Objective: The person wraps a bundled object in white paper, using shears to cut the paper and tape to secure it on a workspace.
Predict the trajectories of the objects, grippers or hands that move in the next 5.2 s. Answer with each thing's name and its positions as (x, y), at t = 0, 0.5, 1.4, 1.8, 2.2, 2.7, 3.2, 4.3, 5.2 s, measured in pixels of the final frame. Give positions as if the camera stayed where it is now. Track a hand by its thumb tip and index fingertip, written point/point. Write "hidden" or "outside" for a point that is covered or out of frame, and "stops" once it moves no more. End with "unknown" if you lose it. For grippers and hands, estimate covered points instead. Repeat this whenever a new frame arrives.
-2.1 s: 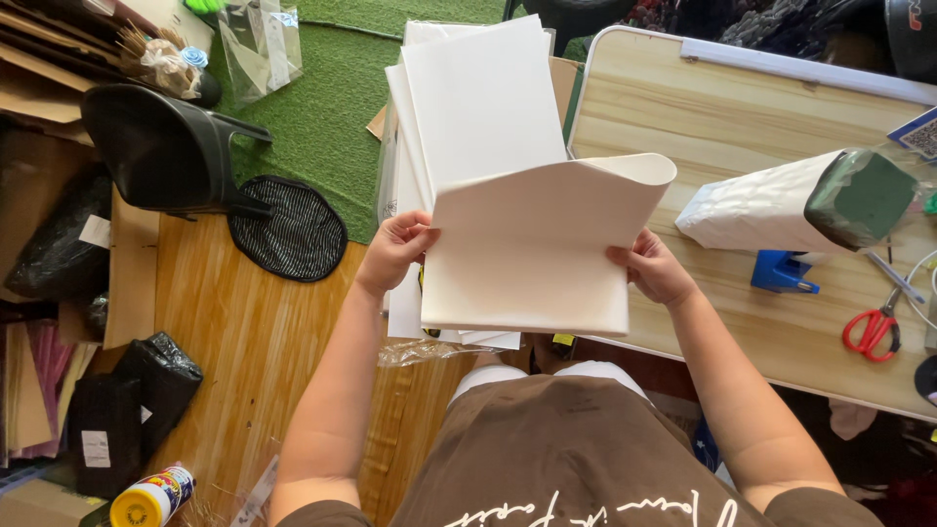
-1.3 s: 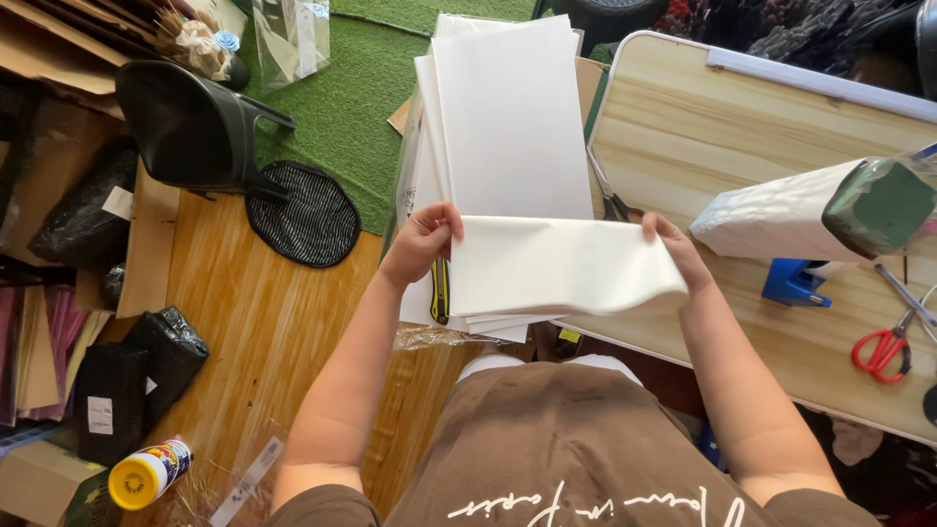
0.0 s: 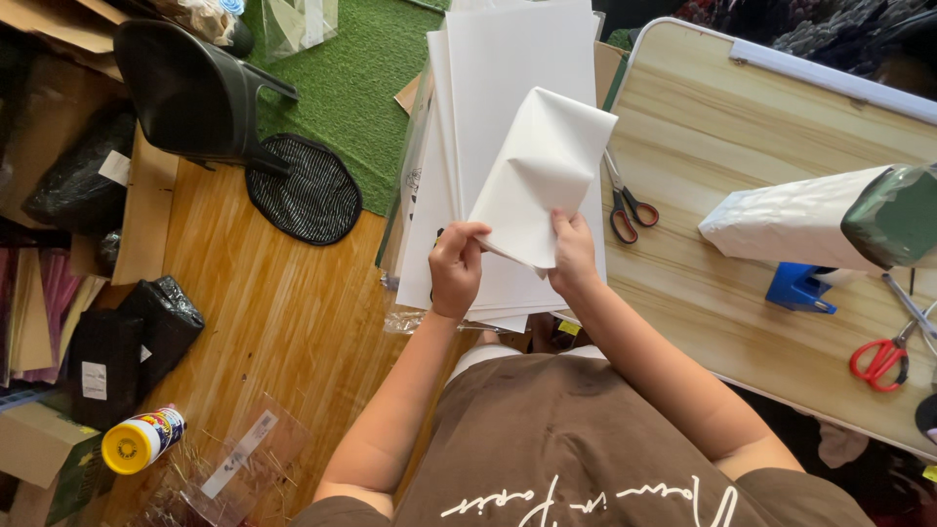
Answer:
folded white paper sheet: (542, 179) (563, 162) (576, 170) (575, 176) (588, 173) (603, 159) (684, 146) (700, 137) (585, 203)
black-handled scissors: (622, 199) (622, 199) (622, 199) (622, 199) (622, 199) (622, 199) (634, 207) (641, 184) (493, 225)
left hand: (474, 241)/(489, 245) (474, 224)/(483, 211) (523, 204)/(513, 202) (516, 201)/(510, 203) (526, 189)/(524, 197) (539, 176)/(535, 183) (661, 230)/(650, 236) (649, 227)/(625, 211) (532, 243)/(518, 245)
right hand: (557, 211)/(555, 210) (574, 193)/(576, 185) (566, 227)/(581, 226) (550, 237)/(547, 237) (559, 236)/(558, 242) (564, 230)/(568, 233) (636, 177)/(642, 184) (664, 170)/(665, 181) (543, 241)/(544, 249)

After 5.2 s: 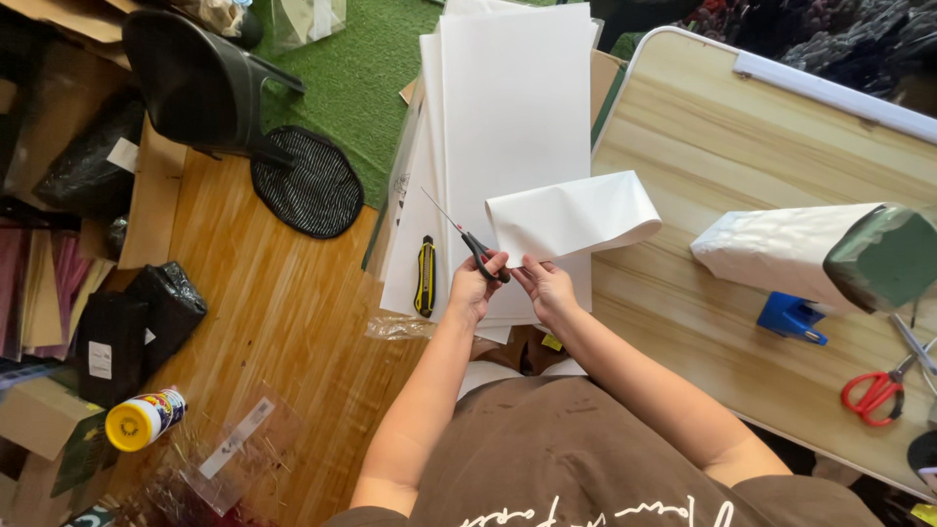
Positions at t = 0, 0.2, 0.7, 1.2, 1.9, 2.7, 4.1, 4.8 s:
folded white paper sheet: (571, 217) (567, 220) (561, 225) (545, 226) (542, 231) (545, 242) (563, 245) (564, 248)
black-handled scissors: (468, 240) (471, 244) (467, 244) (476, 307) (472, 300) (475, 301) (490, 293) (492, 290)
left hand: (514, 256)/(500, 257) (511, 259)/(500, 260) (504, 268)/(496, 270) (494, 348)/(485, 348) (481, 338)/(474, 338) (482, 340)/(476, 347) (495, 329)/(492, 340) (490, 327)/(484, 328)
right hand: (526, 254)/(528, 261) (522, 259)/(525, 266) (507, 263)/(521, 267) (489, 263)/(509, 249) (486, 267)/(505, 259) (487, 279)/(500, 270) (502, 281)/(511, 273) (527, 260)/(533, 260)

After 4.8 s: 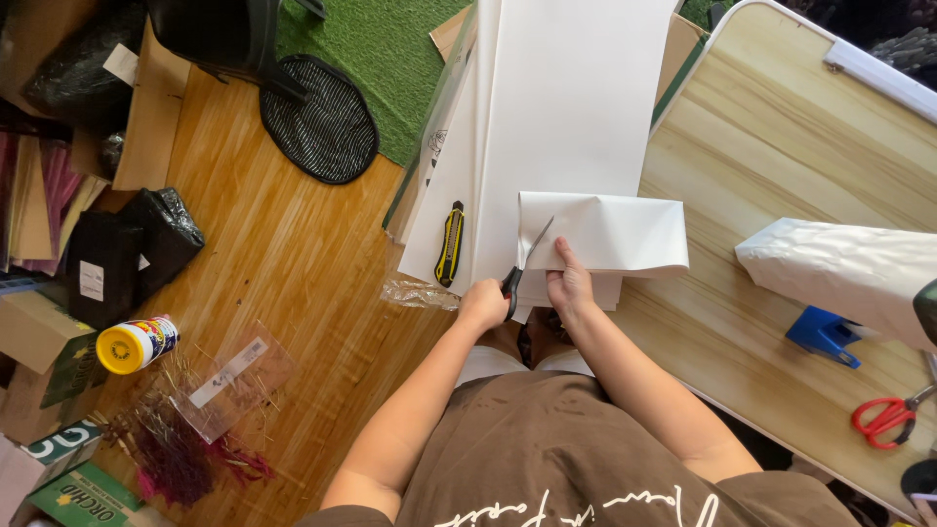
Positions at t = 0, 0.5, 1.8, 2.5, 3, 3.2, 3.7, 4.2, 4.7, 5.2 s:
folded white paper sheet: (603, 233) (607, 231) (616, 231) (622, 237) (628, 232) (632, 231) (630, 232) (643, 235) (634, 244) (682, 211)
black-handled scissors: (521, 268) (529, 265) (548, 248) (556, 246) (570, 230) (571, 229) (578, 224) (594, 215) (578, 188) (530, 230)
pointed white paper scrap: hidden hidden hidden hidden hidden hidden hidden hidden (565, 170) (488, 131)
left hand: (513, 306)/(505, 305) (526, 304)/(517, 306) (544, 288)/(530, 290) (548, 283)/(540, 296) (556, 264)/(541, 262) (561, 264)/(542, 265) (567, 257)/(549, 263) (568, 256)/(555, 253) (597, 221)/(557, 234) (530, 270)/(513, 277)
right hand: (562, 240)/(566, 241) (568, 239)/(572, 238) (570, 241)/(579, 238) (575, 244)/(584, 241) (581, 236)/(587, 237) (583, 235)/(591, 235) (586, 238)/(592, 237) (590, 239)/(595, 237) (574, 246)/(586, 239) (626, 222)/(638, 227)

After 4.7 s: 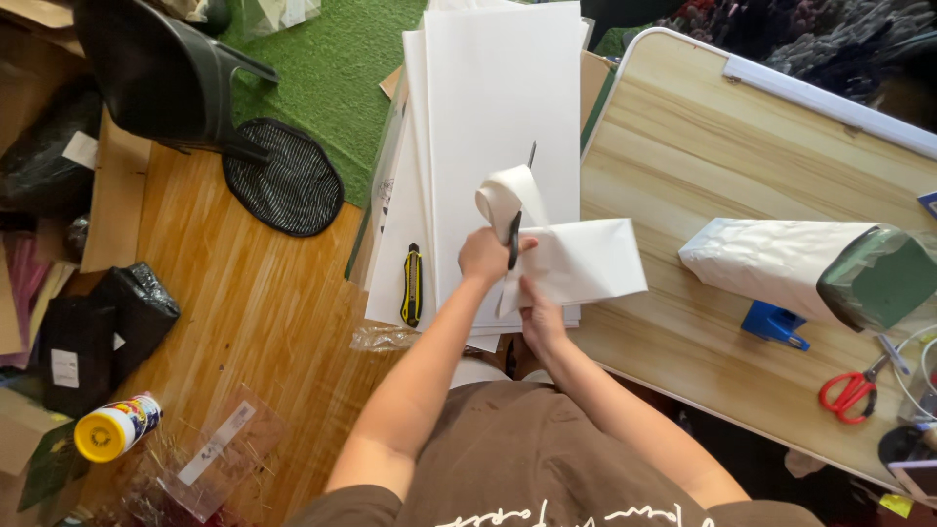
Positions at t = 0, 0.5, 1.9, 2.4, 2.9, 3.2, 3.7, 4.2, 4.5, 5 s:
folded white paper sheet: (583, 261) (623, 224) (624, 176) stops
black-handled scissors: (518, 217) (484, 261) (401, 169) (416, 152) (406, 181) (443, 181) (410, 176) (424, 186) (391, 173) (419, 188)
pointed white paper scrap: (505, 202) (429, 174) (432, 179) (409, 151) (426, 182) (420, 168) (419, 183) (405, 175) (393, 170) (387, 171)
pointed white paper scrap: hidden (477, 186) (477, 186) (457, 182) (445, 173) (445, 187) (445, 187) (445, 187) (429, 186) (417, 172)
left hand: (539, 246)/(507, 262) (489, 299)/(475, 307) (420, 196)/(406, 194) (430, 180)/(412, 177) (430, 194)/(414, 193) (451, 216)/(427, 206) (445, 212)/(417, 205) (432, 220)/(410, 212) (422, 192)/(403, 197) (419, 220)/(407, 205)
right hand: (528, 270)/(539, 262) (572, 241)/(587, 243) (512, 274)/(516, 246) (465, 248)/(462, 197) (479, 249)/(460, 192) (515, 285)/(523, 241) (538, 306)/(579, 274) (472, 246)/(469, 202) (442, 213)/(450, 171) (438, 202)/(435, 184)

